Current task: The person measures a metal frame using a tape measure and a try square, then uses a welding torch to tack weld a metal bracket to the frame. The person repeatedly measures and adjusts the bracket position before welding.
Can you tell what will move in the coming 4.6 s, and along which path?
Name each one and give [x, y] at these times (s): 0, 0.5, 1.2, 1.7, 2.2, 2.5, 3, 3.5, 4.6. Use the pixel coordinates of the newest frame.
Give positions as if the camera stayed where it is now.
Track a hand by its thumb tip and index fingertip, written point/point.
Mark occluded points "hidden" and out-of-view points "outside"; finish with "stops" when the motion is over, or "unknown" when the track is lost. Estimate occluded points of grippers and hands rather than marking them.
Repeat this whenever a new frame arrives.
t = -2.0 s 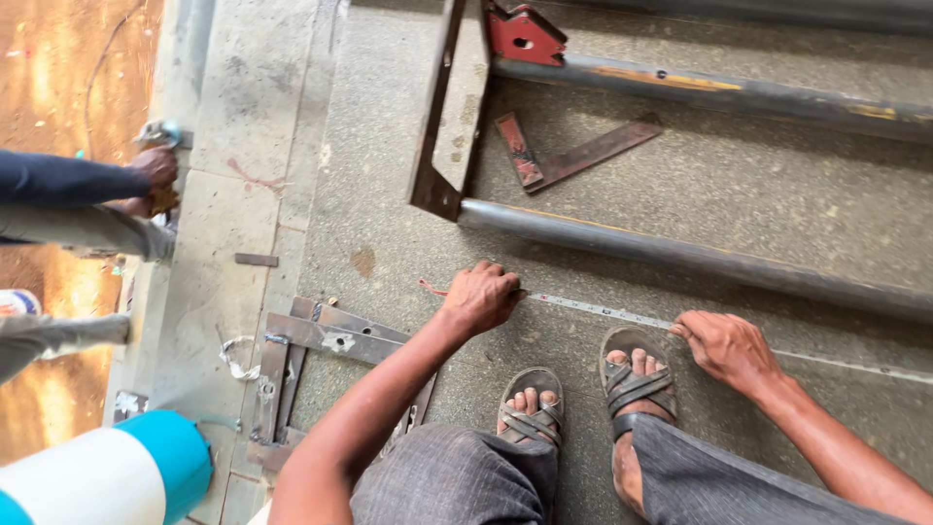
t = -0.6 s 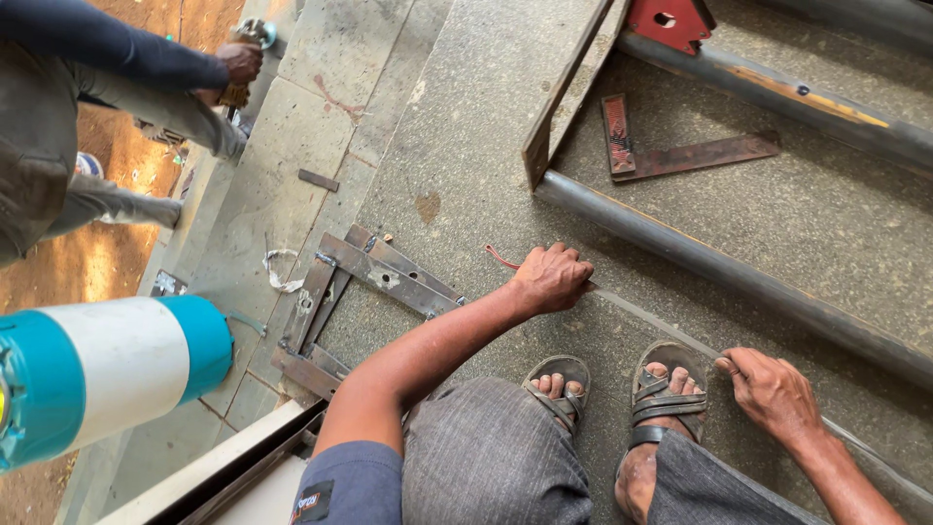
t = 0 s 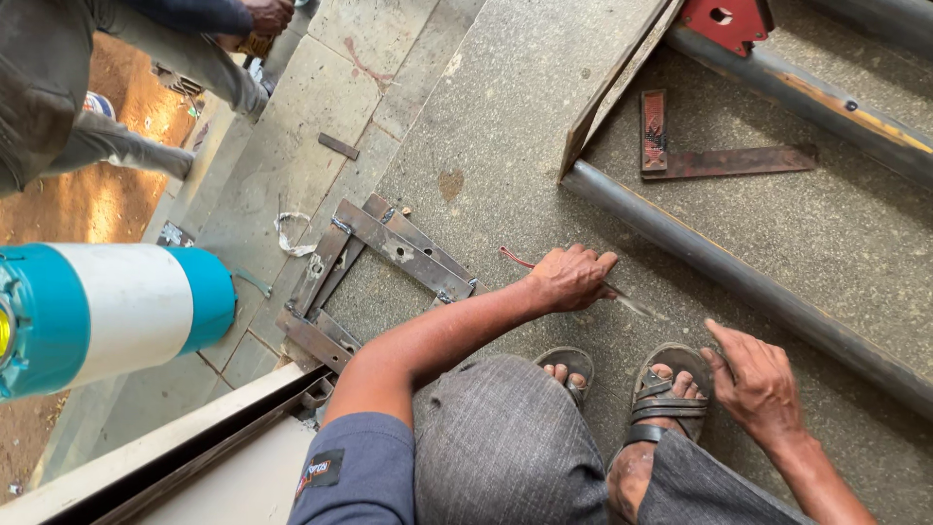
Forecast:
blue tape measure: [601, 289] [563, 298] stops
square metal bracket frame: [620, 80] [620, 80] [615, 82] [618, 83] [616, 91] [615, 95] [614, 95] [619, 94] [612, 56]
long steel pipe: [751, 281] [743, 284] [745, 291] [748, 291] [752, 297] [753, 299] [754, 304] [760, 301] [767, 295]
left hand: [615, 297]/[596, 271] [573, 208]/[555, 211] [586, 125]/[549, 169] [585, 122]/[555, 170] [582, 118]/[565, 160] [580, 126]/[587, 127] [575, 141]/[582, 117] [580, 136]/[587, 118] outside/[635, 44]
right hand: [707, 358]/[712, 327] [735, 316]/[770, 284] [729, 308]/[758, 278] [727, 310]/[757, 277] [727, 311]/[757, 277] [727, 313]/[755, 279] [726, 315]/[752, 278] [732, 313]/[760, 277] [766, 227]/[771, 225]

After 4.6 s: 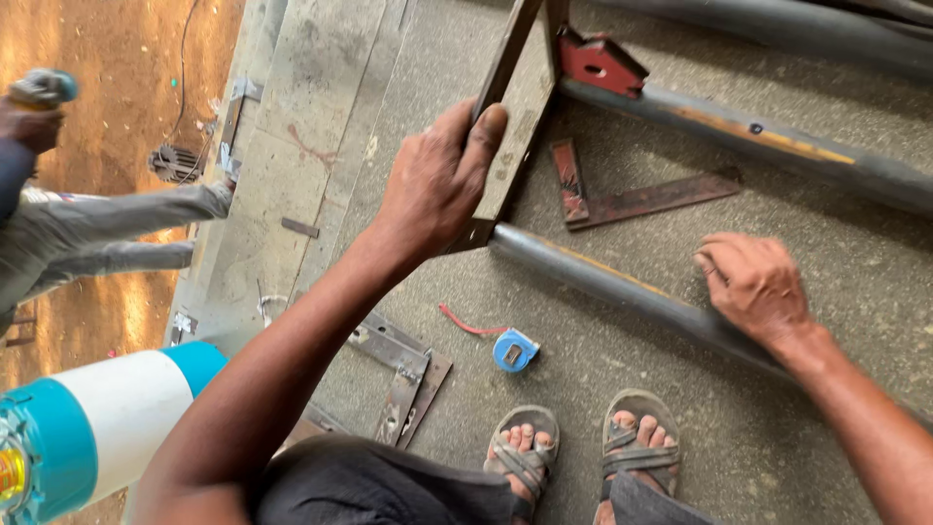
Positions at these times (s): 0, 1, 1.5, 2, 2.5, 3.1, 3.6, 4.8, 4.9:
square metal bracket frame: [510, 124] [516, 129] [523, 123] [518, 104] [539, 76] [528, 89] [514, 123] [533, 83] [527, 87]
left hand: [498, 114]/[488, 146] [525, 102]/[525, 116] [527, 97]/[518, 122] [495, 116]/[480, 152] [514, 117]/[505, 113] [494, 114]/[497, 142] [489, 130]/[490, 152] [517, 97]/[518, 106] [512, 103]/[515, 122]
right hand: [700, 260]/[706, 257] [658, 303]/[670, 280] [645, 309]/[663, 279] [791, 11]/outside outside [800, 26]/outside outside [792, 56]/[808, 50] [807, 87]/[823, 78]

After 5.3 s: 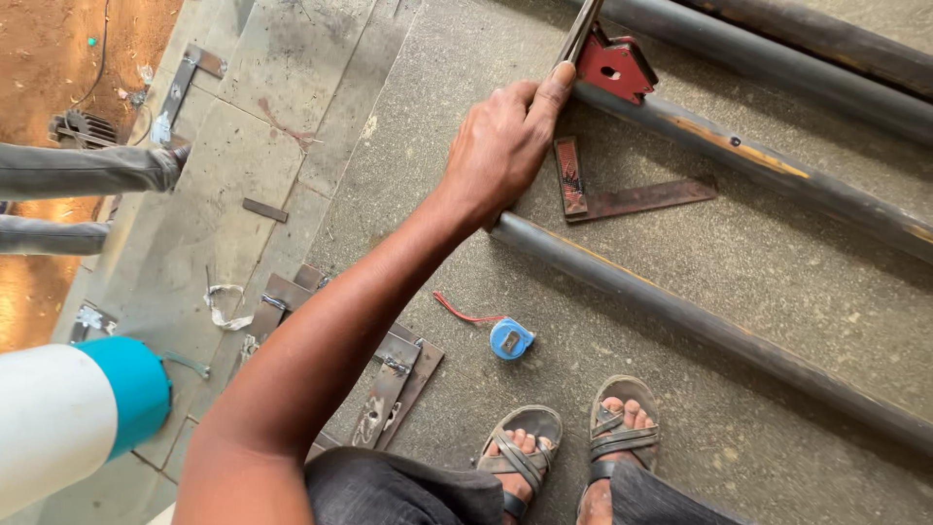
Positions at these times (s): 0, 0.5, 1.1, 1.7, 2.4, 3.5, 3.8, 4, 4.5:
welding electrode holder with cable: hidden [755, 387] [672, 393] [657, 384] [660, 385] [642, 392] [642, 393] [661, 388] [656, 383]
square metal bracket frame: [569, 70] [548, 129] [545, 144] stops
left hand: [565, 73]/[543, 126] [565, 82]/[546, 129] [559, 87]/[532, 140] [554, 86]/[539, 126] [555, 87]/[532, 135] [548, 91]/[523, 135] [547, 92]/[524, 135] [546, 90]/[523, 133] [555, 83]/[525, 129]
right hand: [859, 254]/[855, 239] [740, 403]/[728, 370] [630, 419]/[688, 353] [619, 410]/[666, 343] [631, 403]/[654, 347] [600, 421]/[645, 348] [599, 419]/[642, 348] [616, 409]/[655, 346] [611, 412]/[661, 343]

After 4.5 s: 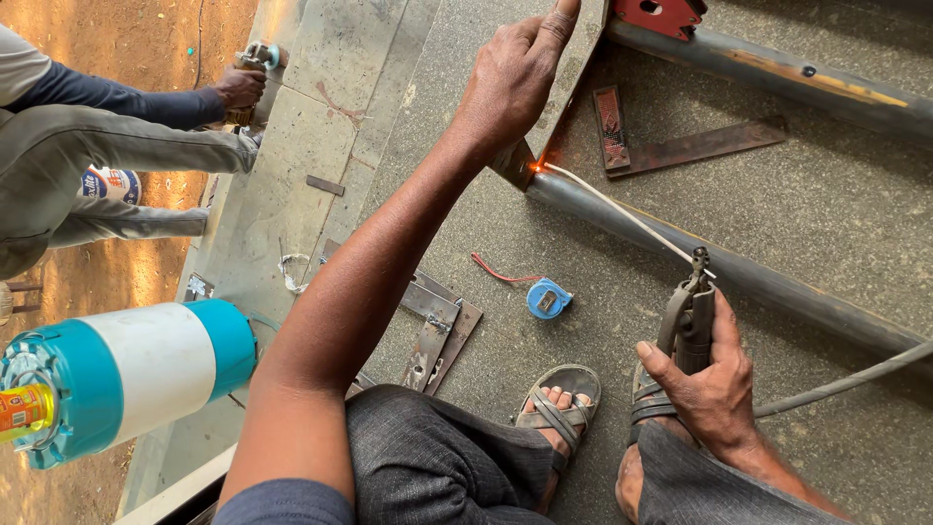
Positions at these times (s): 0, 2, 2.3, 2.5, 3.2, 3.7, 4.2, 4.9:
rusty red try square: [656, 155] [656, 155] [656, 155] [656, 155] [656, 155] [656, 155] [656, 155] [690, 161]
welding electrode holder with cable: [690, 321] hidden outside outside outside outside hidden hidden
square metal bracket frame: [566, 80] [574, 63] [564, 26] [573, 10] outside [592, 0] outside outside
left hand: [565, 6]/[547, 67] outside/[538, 72] outside/[531, 52] outside/[539, 40] outside/[556, 36] outside/[550, 26] outside/[568, 24] outside/[562, 21]

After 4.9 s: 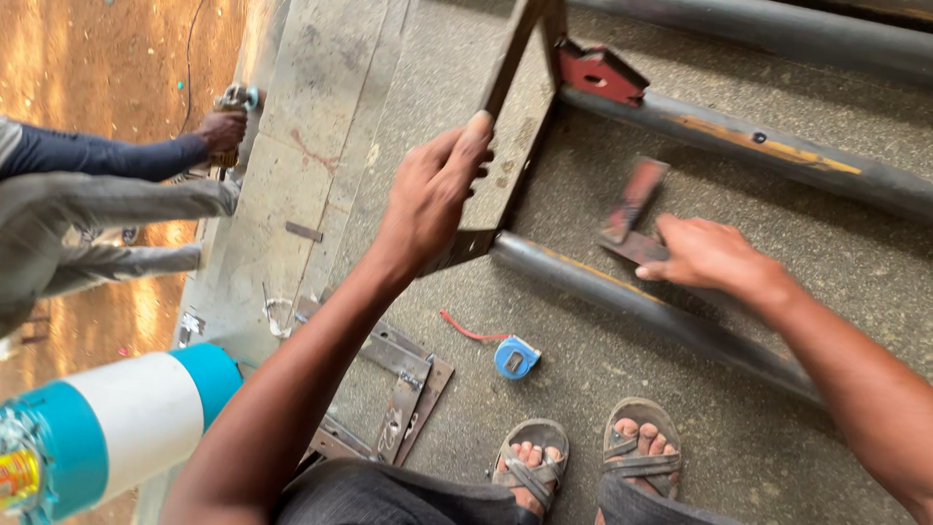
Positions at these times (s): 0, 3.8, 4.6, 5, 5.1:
rusty red try square: [636, 245] [531, 239] [532, 236] [528, 234] [558, 256]
square metal bracket frame: [499, 139] hidden hidden [526, 188] [529, 156]
right hand: [642, 270]/[666, 239] [550, 259]/[557, 252] [559, 254]/[570, 257] [557, 251]/[567, 252] [582, 259]/[593, 263]

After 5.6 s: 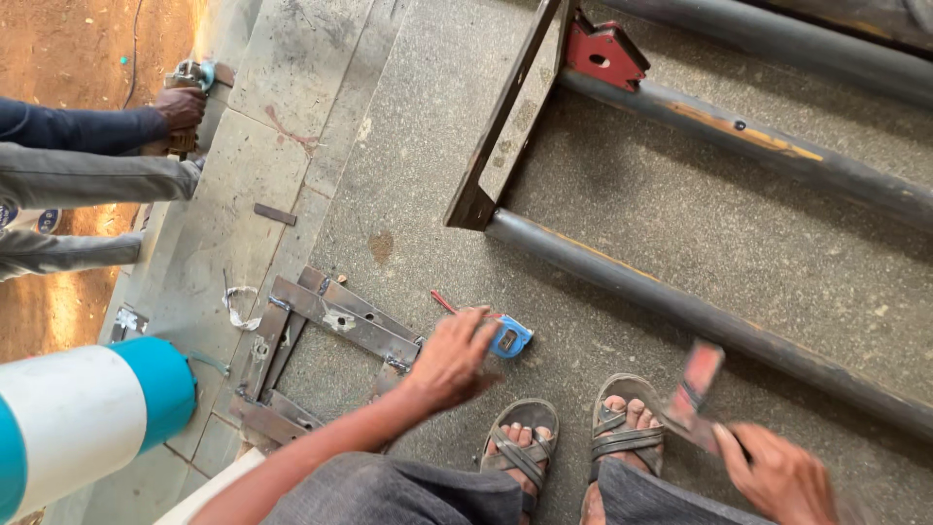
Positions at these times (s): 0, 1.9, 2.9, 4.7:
blue tape measure: [507, 338] [484, 280] [474, 320] [485, 258]
rusty red try square: [697, 426] [775, 498] stops
long steel pipe: [714, 321] [714, 321] [732, 314] [903, 417]
right hand: [721, 435]/[727, 433] outside [533, 227]/[514, 193] outside

